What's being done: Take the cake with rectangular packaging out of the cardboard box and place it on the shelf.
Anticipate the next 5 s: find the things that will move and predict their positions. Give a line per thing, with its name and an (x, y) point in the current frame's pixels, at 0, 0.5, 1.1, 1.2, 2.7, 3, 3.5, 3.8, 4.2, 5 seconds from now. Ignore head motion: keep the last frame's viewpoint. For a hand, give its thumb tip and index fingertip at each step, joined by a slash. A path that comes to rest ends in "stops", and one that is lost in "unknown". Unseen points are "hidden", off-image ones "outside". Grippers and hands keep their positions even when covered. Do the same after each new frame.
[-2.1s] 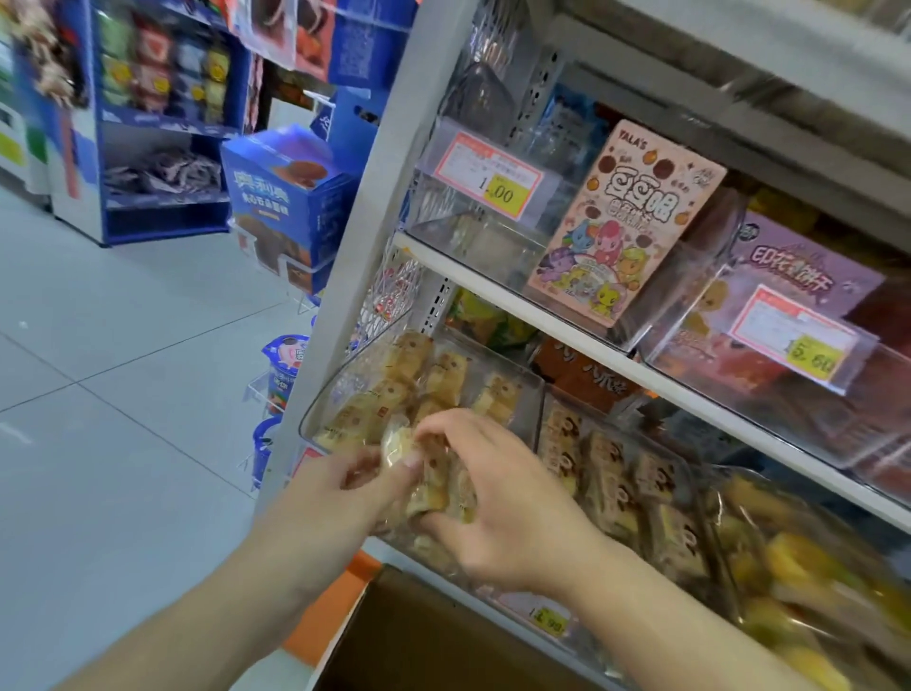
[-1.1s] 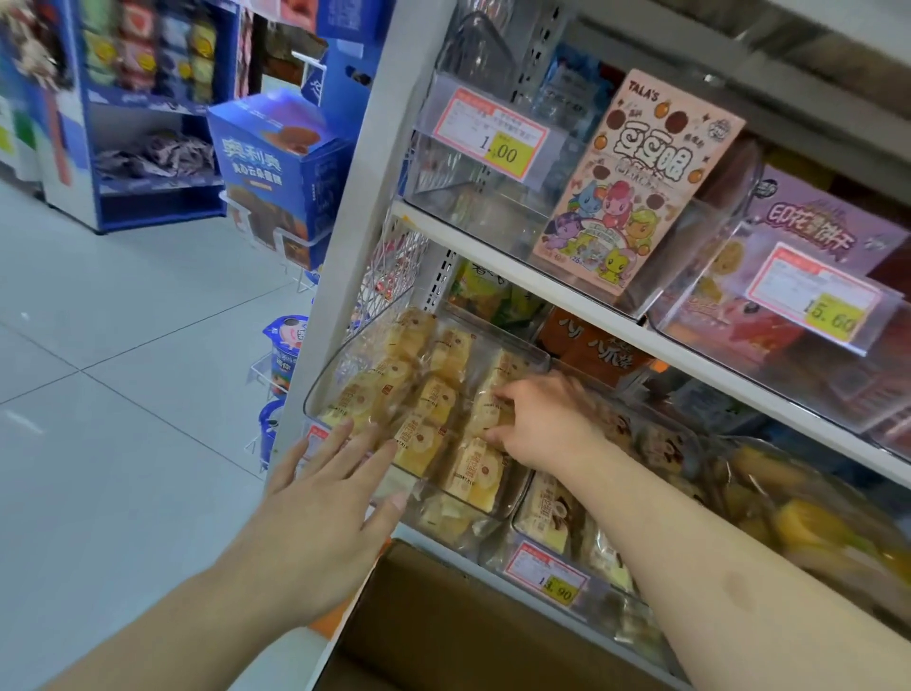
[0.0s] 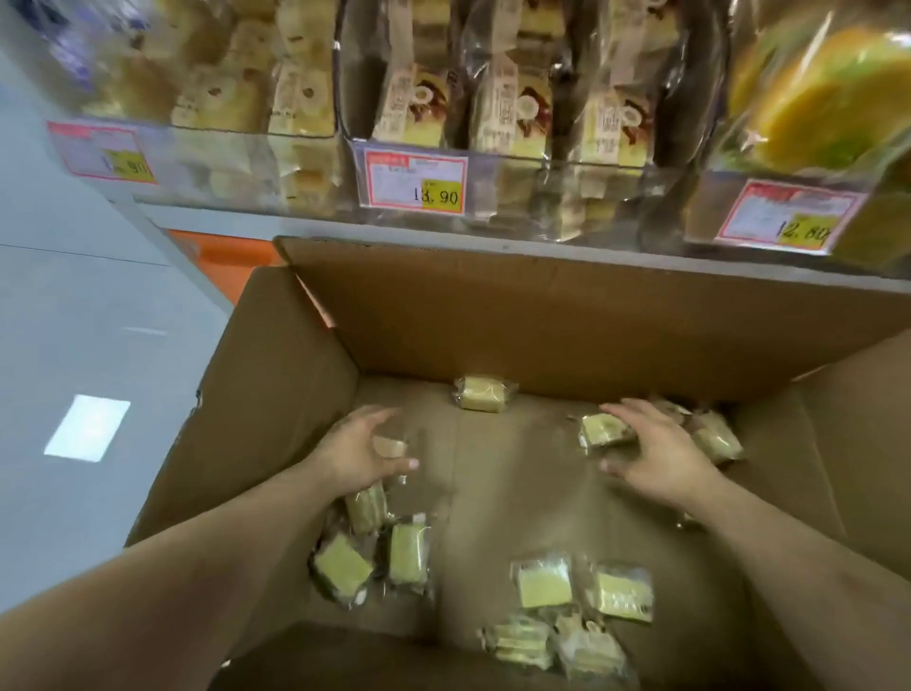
yellow rectangular wrapped cake: (387, 450) (402, 469) (409, 461) (414, 461) (503, 246) (496, 233) (447, 261) (443, 262) (439, 276) (388, 274)
yellow rectangular wrapped cake: (604, 429) (581, 456) (542, 459) (537, 455) (776, 194) (720, 197) (709, 223) (678, 239) (629, 251) (601, 334)
left hand: (421, 467)/(396, 409) (406, 478)/(406, 453) (412, 477)/(416, 431) (416, 484)/(424, 429) (511, 267)/(487, 185) (491, 235)/(483, 180) (462, 261)/(408, 165) (440, 213)/(440, 173) (473, 250)/(459, 212) (511, 297)/(455, 227)
right hand: (598, 466)/(602, 405) (581, 475)/(579, 446) (535, 484)/(539, 458) (532, 480)/(533, 454) (829, 186)/(782, 138) (757, 208)/(725, 166) (748, 229)/(717, 183) (716, 240)/(683, 187) (667, 239)/(649, 213) (676, 216)/(646, 192)

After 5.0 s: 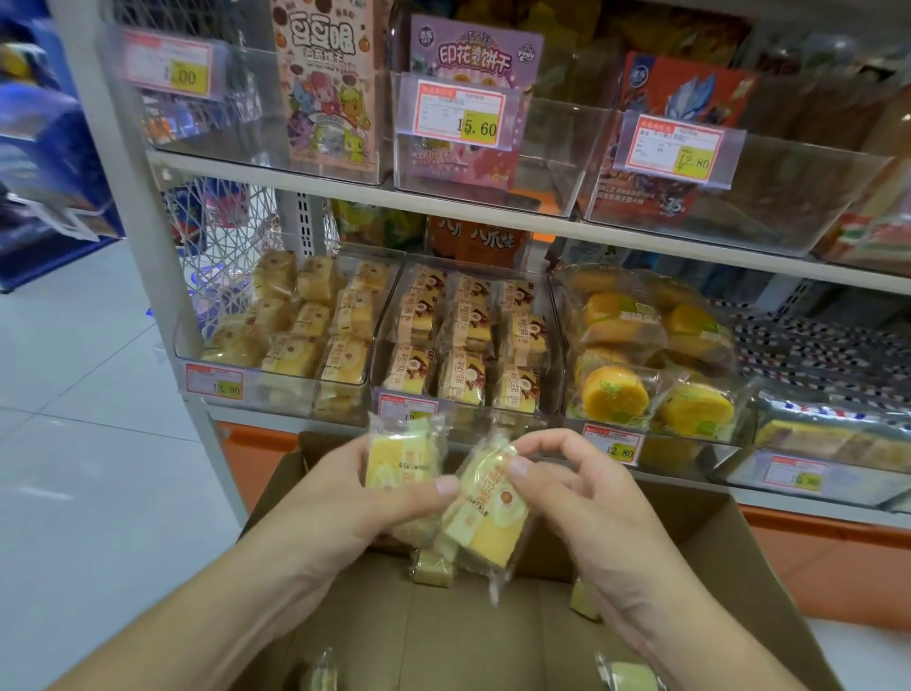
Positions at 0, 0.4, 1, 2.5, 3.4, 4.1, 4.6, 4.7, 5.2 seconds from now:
yellow rectangular wrapped cake: (403, 477) (370, 448) (202, 379) (254, 341) (292, 316) (305, 300) (308, 308) stops
yellow rectangular wrapped cake: (491, 510) (428, 467) (270, 283) (254, 300) stops
left hand: (460, 495)/(436, 457) (428, 468)/(406, 432) (199, 368)/(177, 357) (226, 340)/(233, 323) (224, 340)/(230, 314) (263, 380)/(248, 333) (391, 530)/(400, 468) (416, 564)/(422, 502) (442, 600)/(436, 543)
right hand: (510, 471)/(510, 452) (389, 558)/(413, 408) (244, 310)/(259, 250) (250, 382)/(225, 304) (263, 331)/(266, 270) (276, 306)/(287, 266) (505, 543)/(503, 516) (562, 582)/(562, 549) (580, 618)/(596, 570)

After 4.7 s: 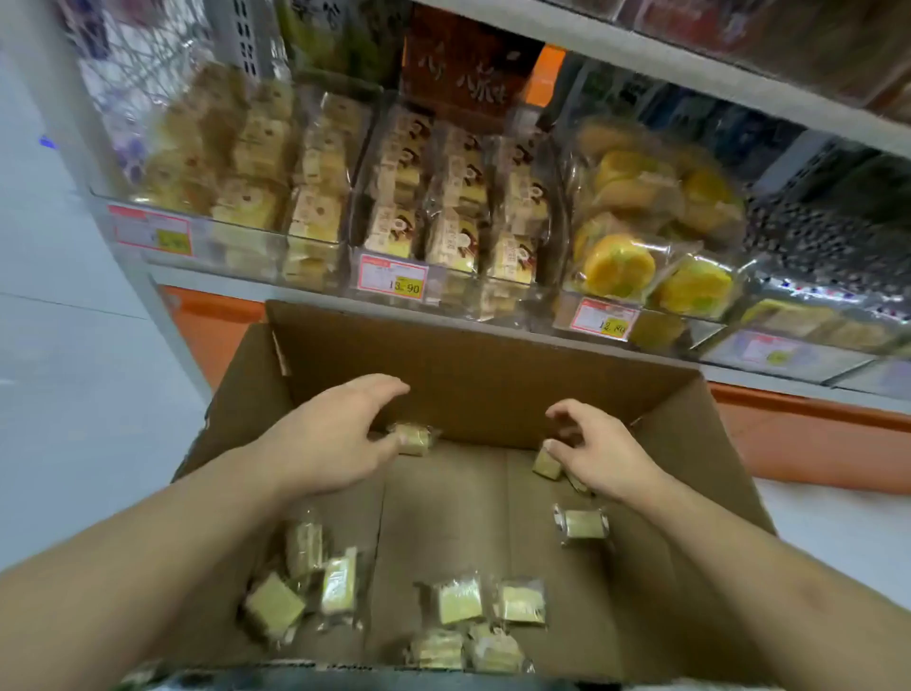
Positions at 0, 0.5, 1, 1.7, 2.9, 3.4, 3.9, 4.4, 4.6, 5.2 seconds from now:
yellow rectangular wrapped cake: (411, 439) (411, 439) (424, 456) (466, 345) (414, 321) (395, 290) (397, 291) (356, 274) (313, 247) (323, 246)
wrapped cake with brown label: (548, 463) (548, 463) (526, 475) (521, 353) (505, 329) (521, 320) (469, 330) (462, 291) (433, 211) (394, 209)
left hand: (409, 430)/(411, 373) (420, 465)/(413, 417) (425, 463)/(419, 444) (483, 340)/(446, 349) (501, 348)/(462, 321) (451, 265)/(440, 270) (485, 309)/(432, 275) (391, 254)/(364, 244) (337, 250)/(298, 223) (338, 240)/(301, 219)
right hand: (544, 446)/(545, 418) (545, 478)/(562, 440) (527, 489)/(531, 484) (520, 365)/(529, 371) (500, 382)/(516, 258) (514, 360)/(553, 314) (439, 384)/(501, 311) (445, 344)/(477, 224) (407, 245)/(423, 162) (378, 236)/(377, 163)

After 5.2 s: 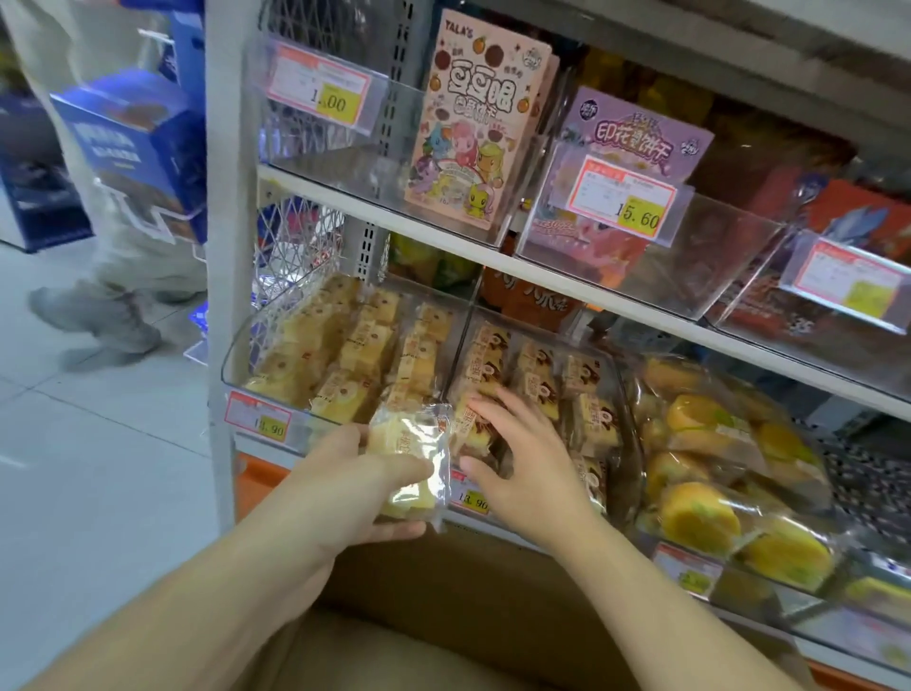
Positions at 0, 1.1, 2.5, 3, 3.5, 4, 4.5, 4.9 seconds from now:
yellow rectangular wrapped cake: (410, 462) (397, 419) (401, 407) stops
yellow rectangular wrapped cake: hidden hidden outside outside outside outside (575, 607) (560, 563)
wrapped cake with brown label: outside outside outside outside outside outside (621, 646) (628, 650)
left hand: (433, 474)/(397, 435) (388, 420)/(386, 416) outside outside outside outside/(610, 662) (601, 664)/(574, 593) (585, 625)/(539, 550)
right hand: (460, 454)/(469, 387) (377, 460)/(395, 364) outside outside outside (665, 673)/(611, 662) (654, 615)/(616, 589) (642, 625)/(635, 568)

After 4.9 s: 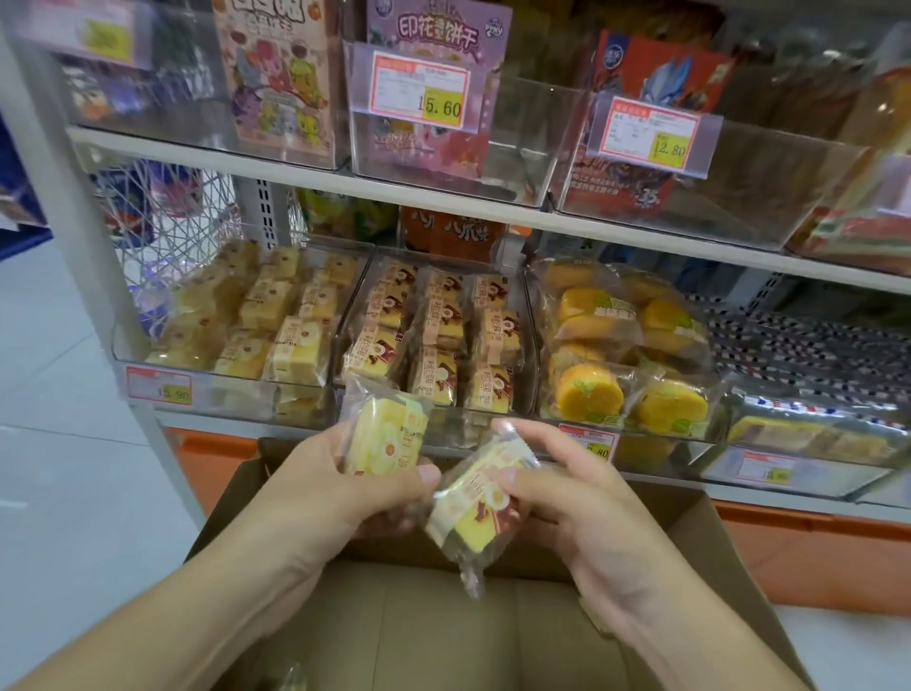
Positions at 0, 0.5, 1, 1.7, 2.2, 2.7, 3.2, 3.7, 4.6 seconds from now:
yellow rectangular wrapped cake: (386, 435) (372, 441) (356, 420) (333, 387) (347, 396) (240, 348) (158, 332) (152, 333) (229, 338)
wrapped cake with brown label: (481, 502) (475, 477) (451, 435) (426, 366) (429, 365) stops
left hand: (436, 488)/(413, 442) (427, 484)/(408, 443) (425, 457)/(395, 423) (348, 372)/(338, 372) (328, 364)/(365, 365) (223, 343)/(245, 354) (152, 350)/(139, 315) (155, 337)/(143, 318) (178, 361)/(185, 329)
right hand: (495, 480)/(494, 438) (495, 485)/(503, 465) (421, 475)/(475, 398) (426, 396)/(426, 336) (350, 456)/(352, 341) (227, 400)/(237, 314) (137, 380)/(152, 288) (108, 366)/(167, 310) (210, 355)/(221, 312)

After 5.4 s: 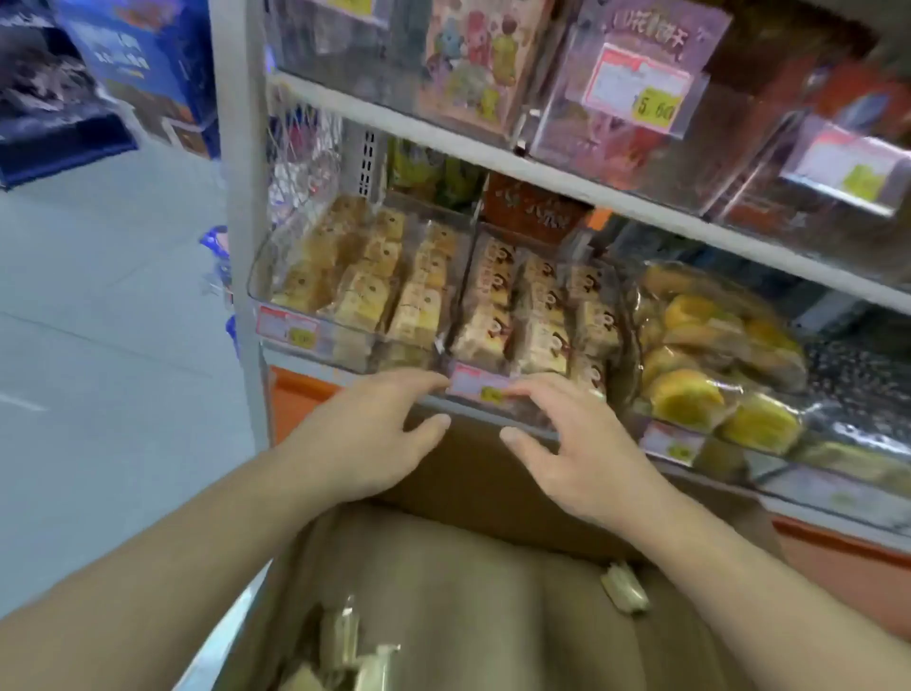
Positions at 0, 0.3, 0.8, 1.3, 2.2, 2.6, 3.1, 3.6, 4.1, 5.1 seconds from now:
yellow rectangular wrapped cake: (625, 587) (625, 587) (619, 595) (495, 636) (487, 541) (525, 461) (511, 412) (470, 390) (365, 345) (228, 294)
yellow rectangular wrapped cake: hidden outside outside outside (543, 564) (588, 504) (600, 464) (585, 458) (453, 381) (302, 272)
left hand: (453, 408)/(453, 363) (493, 590)/(494, 550) (478, 642)/(474, 607) (502, 661)/(492, 626) (500, 535)/(493, 532) (585, 488)/(562, 458) (577, 490)/(535, 393) (536, 433)/(503, 398) (433, 390)/(398, 354) (247, 291)/(241, 295)
right hand: (501, 432)/(494, 390) (614, 608)/(609, 564) (610, 611)/(631, 586) (529, 665)/(509, 620) (543, 573)/(550, 548) (613, 536)/(616, 500) (591, 502)/(614, 426) (590, 496)/(612, 406) (414, 440)/(459, 322) (285, 284)/(303, 239)

